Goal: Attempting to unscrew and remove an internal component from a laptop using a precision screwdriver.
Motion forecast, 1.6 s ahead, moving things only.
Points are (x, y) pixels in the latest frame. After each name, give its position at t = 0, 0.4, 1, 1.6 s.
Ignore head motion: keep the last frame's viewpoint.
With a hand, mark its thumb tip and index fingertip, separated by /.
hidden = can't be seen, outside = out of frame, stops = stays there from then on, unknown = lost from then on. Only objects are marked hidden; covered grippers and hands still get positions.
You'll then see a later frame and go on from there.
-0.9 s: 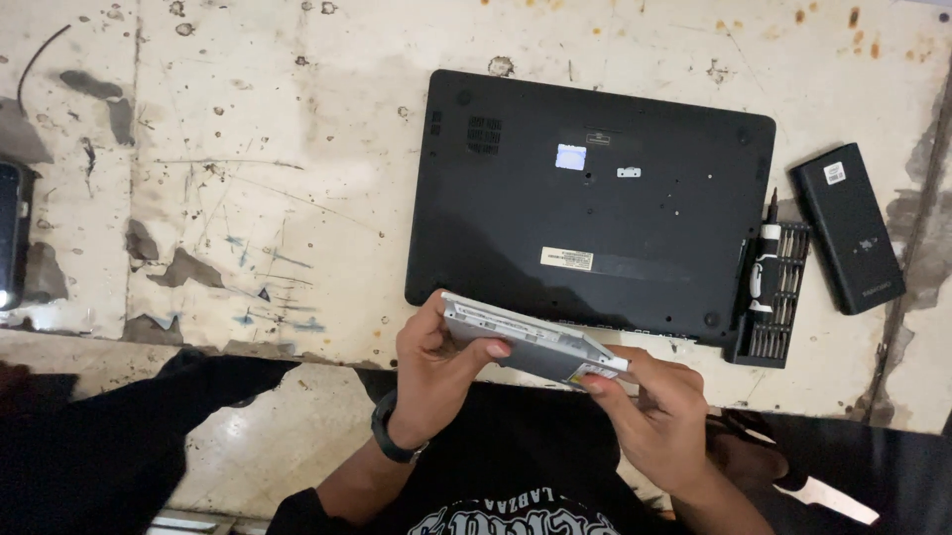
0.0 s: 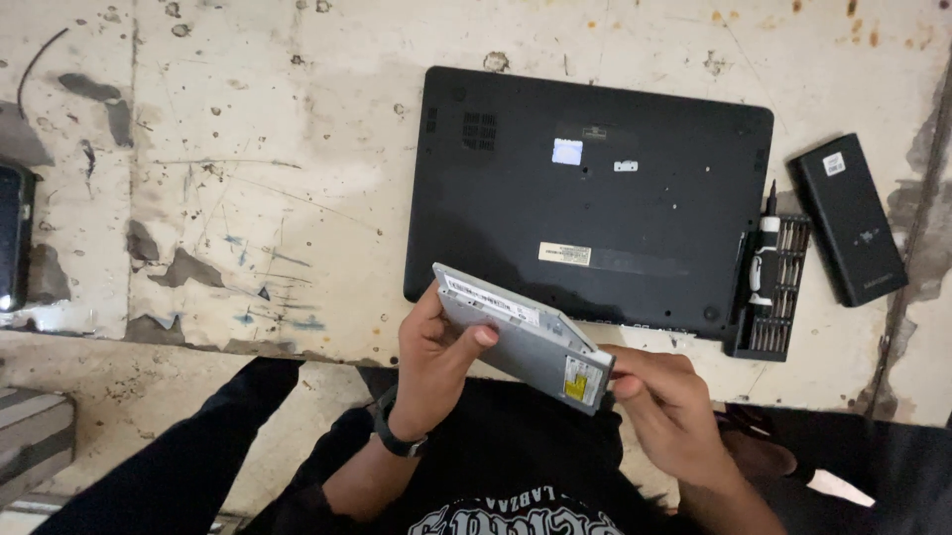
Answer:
silver laptop optical drive: (524, 339) (539, 292) (583, 274) (565, 191)
left hand: (492, 331)/(489, 295) (521, 361)/(508, 205) (644, 374)/(541, 191) (595, 279)/(534, 110)
right hand: (622, 384)/(583, 357) (618, 363)/(589, 329) (646, 364)/(627, 314) (608, 293)/(599, 236)

